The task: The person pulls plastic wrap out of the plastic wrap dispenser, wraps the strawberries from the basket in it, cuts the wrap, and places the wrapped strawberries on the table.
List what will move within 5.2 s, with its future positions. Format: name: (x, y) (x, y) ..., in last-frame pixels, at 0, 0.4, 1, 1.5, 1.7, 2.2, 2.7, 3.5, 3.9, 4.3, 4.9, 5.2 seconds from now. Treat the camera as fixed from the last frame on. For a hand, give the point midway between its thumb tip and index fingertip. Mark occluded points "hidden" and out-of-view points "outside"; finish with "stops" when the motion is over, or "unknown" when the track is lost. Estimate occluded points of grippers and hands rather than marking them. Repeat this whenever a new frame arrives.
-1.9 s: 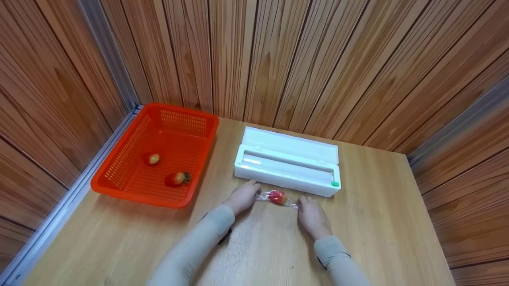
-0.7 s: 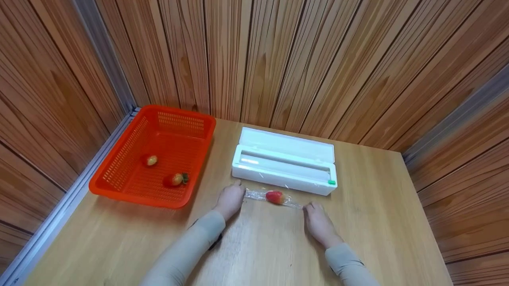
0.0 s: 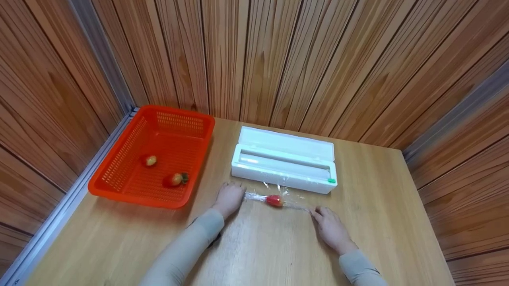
green slide cutter: (332, 180) (332, 180) (332, 180) (332, 180) (332, 180) (332, 181) (331, 181) (295, 174) (277, 170) hidden hidden hidden

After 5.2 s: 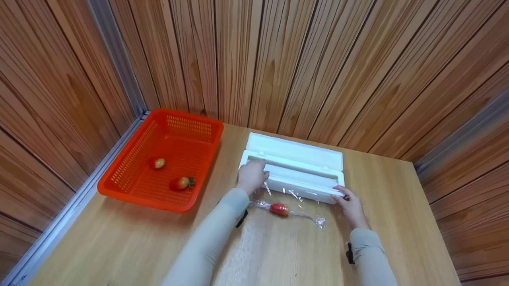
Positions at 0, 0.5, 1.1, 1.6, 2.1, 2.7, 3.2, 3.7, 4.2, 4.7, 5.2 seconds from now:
red strawberry: (279, 209) (279, 209) (279, 209) (282, 209) (281, 209) (283, 224) (279, 232) (279, 227) (281, 220) (283, 214) (281, 212)
clear plastic wrap sheet: (285, 206) (285, 206) (285, 206) (288, 208) (291, 209) (291, 223) (287, 225) (285, 222) (282, 219) (282, 212) (281, 211)
left hand: (270, 172) (251, 168) (251, 168) (285, 206) (287, 208) (288, 222) (285, 228) (280, 224) (269, 212) (271, 210) (277, 206)
right hand: (336, 191) (336, 190) (336, 190) (336, 190) (338, 190) (319, 210) (286, 237) (287, 230) (290, 217) (295, 211) (287, 214)

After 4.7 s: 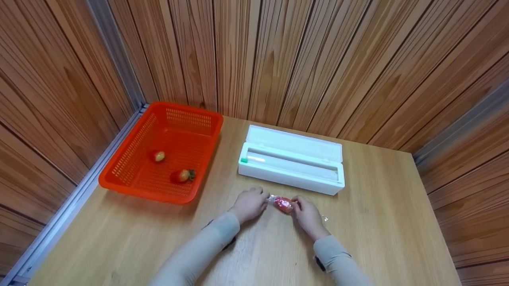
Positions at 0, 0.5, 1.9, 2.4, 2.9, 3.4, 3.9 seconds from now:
red strawberry: (283, 205) (281, 203) (287, 195) (286, 196) (286, 199) (278, 200) (280, 200)
clear plastic wrap sheet: (282, 204) (281, 203) (287, 195) (286, 196) (286, 199) (279, 200) (280, 200)
left hand: (271, 202) (277, 198) (283, 193) (284, 197) (283, 196) (279, 196) (278, 196)

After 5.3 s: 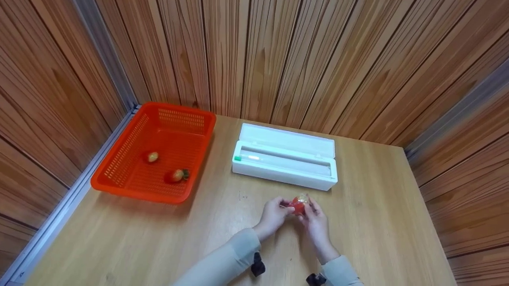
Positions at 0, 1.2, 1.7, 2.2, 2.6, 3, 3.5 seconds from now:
red strawberry: (299, 206) (336, 207) (345, 200) (344, 198) (344, 196) (342, 193) (341, 192)
clear plastic wrap sheet: (300, 204) (336, 206) (346, 198) (344, 196) (344, 195) (343, 193) (341, 191)
left hand: (297, 206) (338, 208) (350, 202) (352, 200) (349, 197) (346, 195) (344, 194)
right hand: (311, 200) (349, 201) (354, 197) (349, 193) (351, 190) (350, 187) (353, 185)

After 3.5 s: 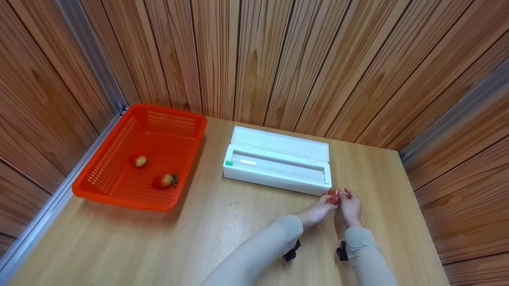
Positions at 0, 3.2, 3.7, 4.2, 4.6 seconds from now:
clear plastic wrap sheet: hidden (280, 166) (280, 162) (282, 157) (284, 154)
right hand: (348, 191) (324, 171) (322, 167) (329, 159) (335, 153)

